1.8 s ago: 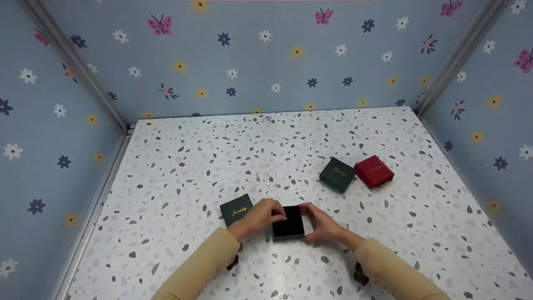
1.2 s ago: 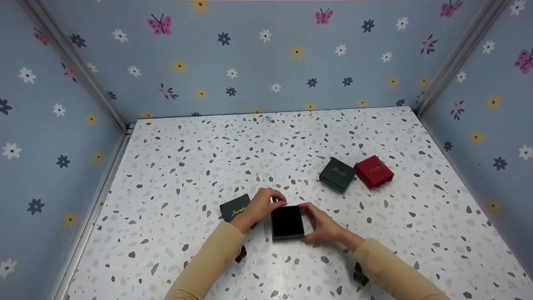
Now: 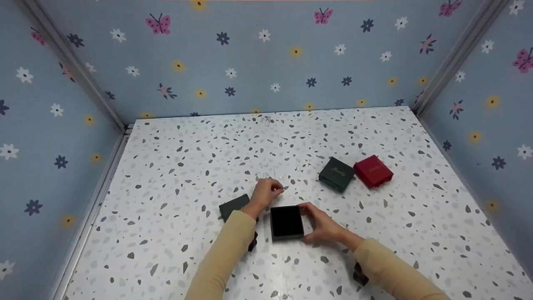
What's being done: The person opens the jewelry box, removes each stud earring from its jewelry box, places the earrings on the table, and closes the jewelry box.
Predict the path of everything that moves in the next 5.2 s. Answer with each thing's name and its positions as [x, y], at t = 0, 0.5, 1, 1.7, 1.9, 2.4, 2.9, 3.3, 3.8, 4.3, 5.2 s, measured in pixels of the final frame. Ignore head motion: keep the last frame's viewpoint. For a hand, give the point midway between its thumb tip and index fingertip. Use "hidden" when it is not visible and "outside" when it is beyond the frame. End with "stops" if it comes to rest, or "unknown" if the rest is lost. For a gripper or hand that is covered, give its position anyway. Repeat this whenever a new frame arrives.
dark gray jewelry box lid with gold lettering: [235, 208] [235, 208] [235, 208] [235, 208] [235, 208] [235, 208] [235, 208] [235, 208] [243, 213] [246, 213] [251, 211]
left hand: [277, 186] [276, 185] [276, 185] [273, 180] [270, 179] [262, 182] [253, 191] [249, 197] [246, 204] [245, 205] [250, 204]

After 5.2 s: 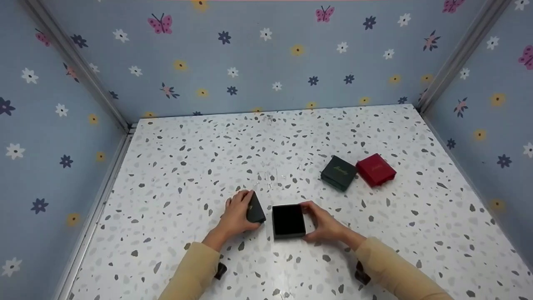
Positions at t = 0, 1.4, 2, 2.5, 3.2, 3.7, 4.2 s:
dark gray jewelry box lid with gold lettering: [250, 209] [281, 216] [290, 217] stops
left hand: [252, 202] [282, 210] [292, 210] [296, 211] stops

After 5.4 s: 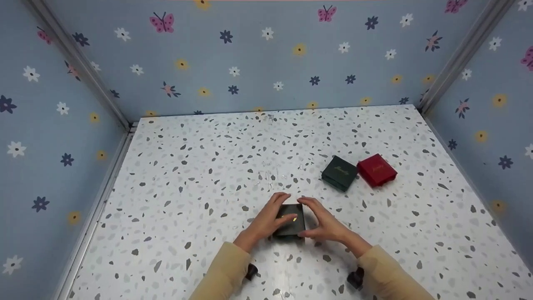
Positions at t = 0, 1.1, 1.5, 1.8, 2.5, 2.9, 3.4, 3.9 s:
dark gray jewelry box lid with gold lettering: [290, 218] [287, 220] [288, 220] [291, 221] [316, 217] [331, 215] [341, 213] [344, 213]
dark gray jewelry box base with black insert: [289, 233] [287, 235] [287, 235] [290, 236] [314, 232] [328, 230] [339, 228] [342, 228]
left hand: [287, 201] [253, 189] [241, 185] [238, 185] [233, 183] [233, 183] [233, 181] [237, 174]
right hand: [292, 212] [279, 221] [281, 220] [284, 220] [309, 216] [325, 214] [335, 213] [338, 212]

